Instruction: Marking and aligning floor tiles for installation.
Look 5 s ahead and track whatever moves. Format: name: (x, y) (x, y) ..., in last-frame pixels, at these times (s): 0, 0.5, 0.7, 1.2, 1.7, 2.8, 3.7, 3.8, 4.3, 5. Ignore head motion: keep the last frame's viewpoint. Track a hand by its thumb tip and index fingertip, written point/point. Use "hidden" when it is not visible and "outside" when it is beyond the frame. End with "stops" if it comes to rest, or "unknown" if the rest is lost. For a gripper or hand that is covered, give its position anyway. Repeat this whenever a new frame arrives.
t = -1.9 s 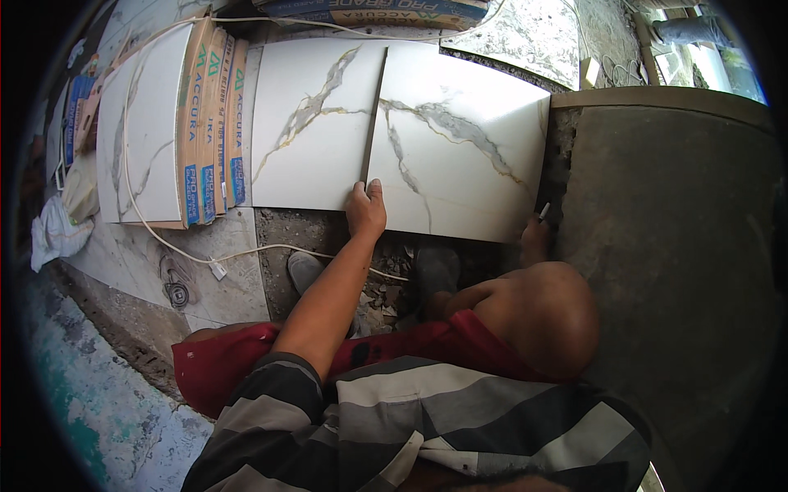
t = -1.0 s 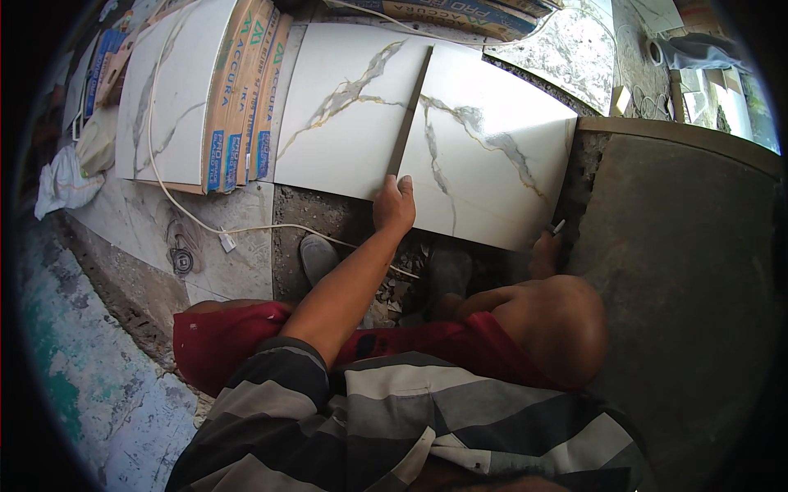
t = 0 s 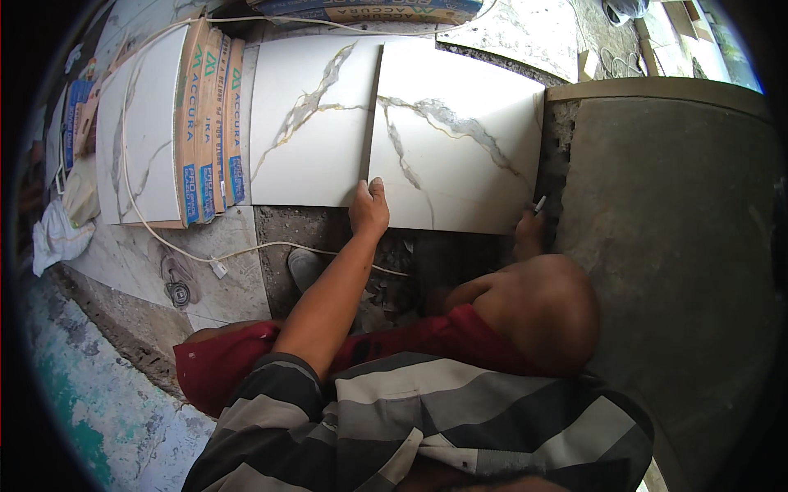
marker pen: (539, 204) (535, 204) (537, 203) (540, 204) (538, 205) (539, 201) (542, 181) (543, 179) (540, 156) (478, 57)
left hand: (376, 177)/(362, 181) (387, 184)/(375, 190) (387, 183)/(376, 191) (382, 181)/(372, 187) (378, 179)/(372, 190) (381, 180)/(377, 194) (379, 175)/(374, 189) (378, 175)/(373, 189) (373, 179)/(367, 186) (380, 200)/(366, 184)
right hand: (526, 210)/(529, 207) (524, 204)/(525, 206) (526, 203)/(528, 204) (529, 206)/(527, 209) (525, 213)/(531, 211) (527, 212)/(536, 208) (532, 193)/(543, 190) (533, 190)/(543, 187) (534, 166)/(542, 159) (468, 68)/(483, 59)

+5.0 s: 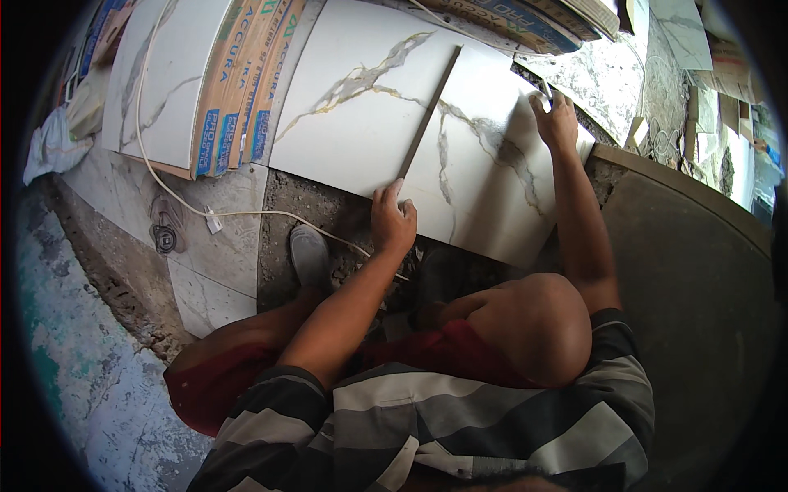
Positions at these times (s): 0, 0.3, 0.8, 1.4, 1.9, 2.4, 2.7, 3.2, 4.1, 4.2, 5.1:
marker pen: (547, 91) (548, 92) (568, 98) (571, 102) (578, 102) (573, 101) (570, 104) (566, 100) (570, 101) stops
left hand: (407, 201)/(398, 181) (407, 205)/(400, 183) (399, 219)/(386, 208) (397, 211)/(398, 212) (394, 212)/(398, 213) (394, 213)/(399, 214) (389, 213)/(395, 214) (383, 211)/(388, 210) (388, 212)/(393, 214) stops
right hand: (534, 99)/(550, 94) (531, 94)/(551, 96) (549, 101)/(568, 104) (553, 105)/(577, 103) (557, 107)/(580, 107) (554, 107)/(572, 110) (551, 108)/(572, 111) stops

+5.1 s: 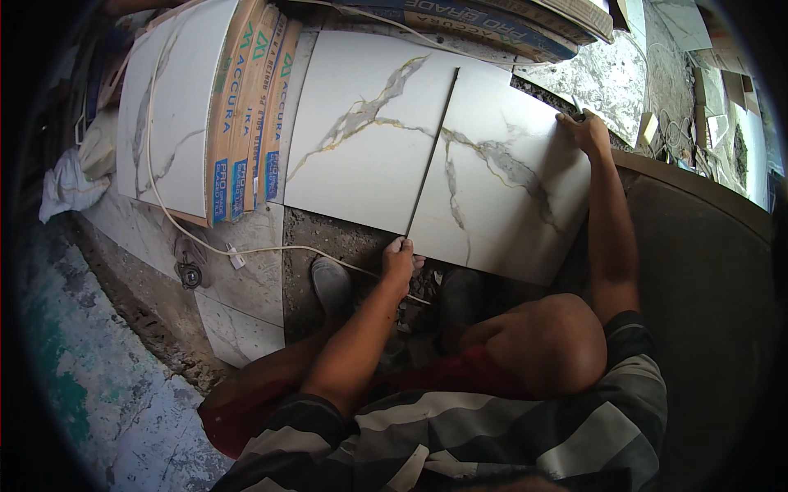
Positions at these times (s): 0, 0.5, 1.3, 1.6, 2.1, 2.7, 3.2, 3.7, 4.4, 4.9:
marker pen: (579, 108) (572, 106) (575, 110) (575, 107) (578, 106) (580, 107) (596, 101) (489, 47) (459, 43) (456, 56)
right hand: (557, 116)/(575, 121) (555, 115)/(574, 120) (558, 119)/(578, 122) (559, 119)/(579, 122) (560, 117)/(576, 123) (565, 113)/(575, 123) (583, 89)/(580, 94) (475, 65)/(474, 59) (458, 65)/(462, 55) (456, 77)/(459, 66)

